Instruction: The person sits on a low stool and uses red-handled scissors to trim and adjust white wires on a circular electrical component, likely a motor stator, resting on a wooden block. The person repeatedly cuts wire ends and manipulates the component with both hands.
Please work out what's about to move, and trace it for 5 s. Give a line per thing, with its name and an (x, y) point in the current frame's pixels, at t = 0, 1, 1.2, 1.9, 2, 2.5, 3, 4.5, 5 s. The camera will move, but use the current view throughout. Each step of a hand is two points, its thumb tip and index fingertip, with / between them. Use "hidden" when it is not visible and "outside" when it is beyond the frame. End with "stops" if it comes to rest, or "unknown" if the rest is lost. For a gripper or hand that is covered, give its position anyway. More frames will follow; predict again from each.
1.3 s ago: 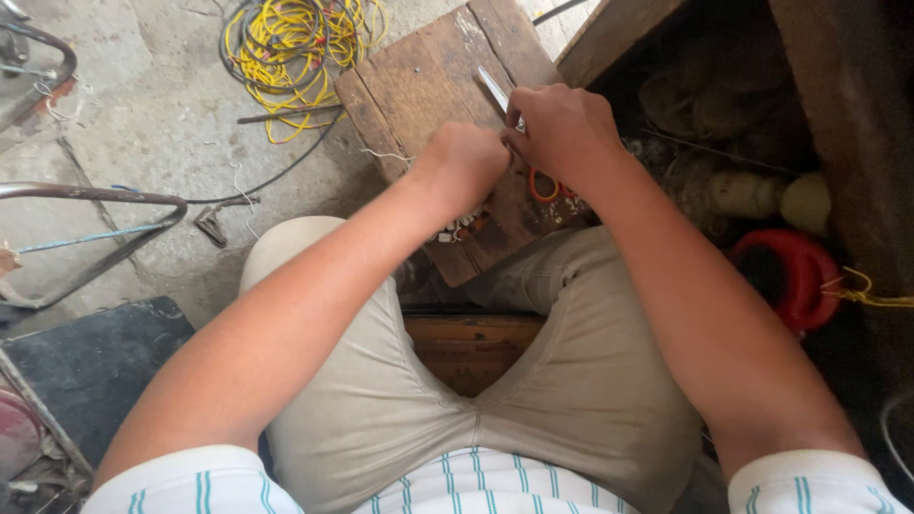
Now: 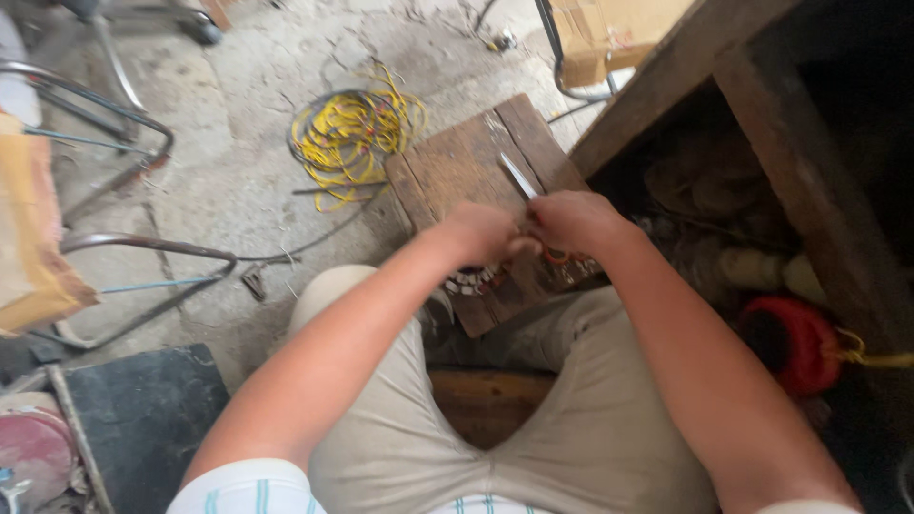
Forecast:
thin white string: hidden hidden (508, 192) (431, 189) (428, 190) (499, 207) (442, 200) (409, 196) (514, 215)
left hand: (532, 250)/(501, 246) (478, 244)/(468, 231) (495, 248)/(500, 217) (400, 119)/(381, 152) (365, 126)/(339, 127) (491, 232)/(491, 214) (506, 223)/(513, 221) (506, 226)/(501, 207) (519, 210)/(486, 219)
right hand: (533, 231)/(541, 227) (502, 238)/(513, 231) (516, 180)/(521, 173) (529, 231)/(529, 223) (524, 236)/(522, 229) (502, 209)/(510, 201) (534, 203)/(542, 196) (533, 226)/(548, 204) (536, 225)/(538, 216)

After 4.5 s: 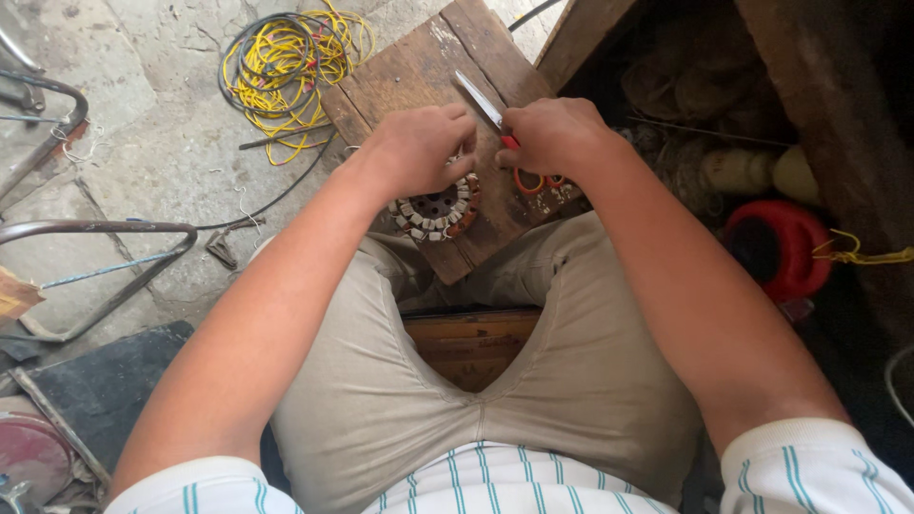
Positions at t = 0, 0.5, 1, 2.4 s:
thin white string: (354, 147) (478, 154) (381, 143) (370, 140)
left hand: (470, 168)/(461, 147) (481, 148)/(449, 163) (362, 47)/(337, 38) (477, 180)/(475, 172)
right hand: (501, 164)/(517, 135) (505, 162)/(507, 152) (478, 179)/(478, 169) (493, 141)/(504, 125)

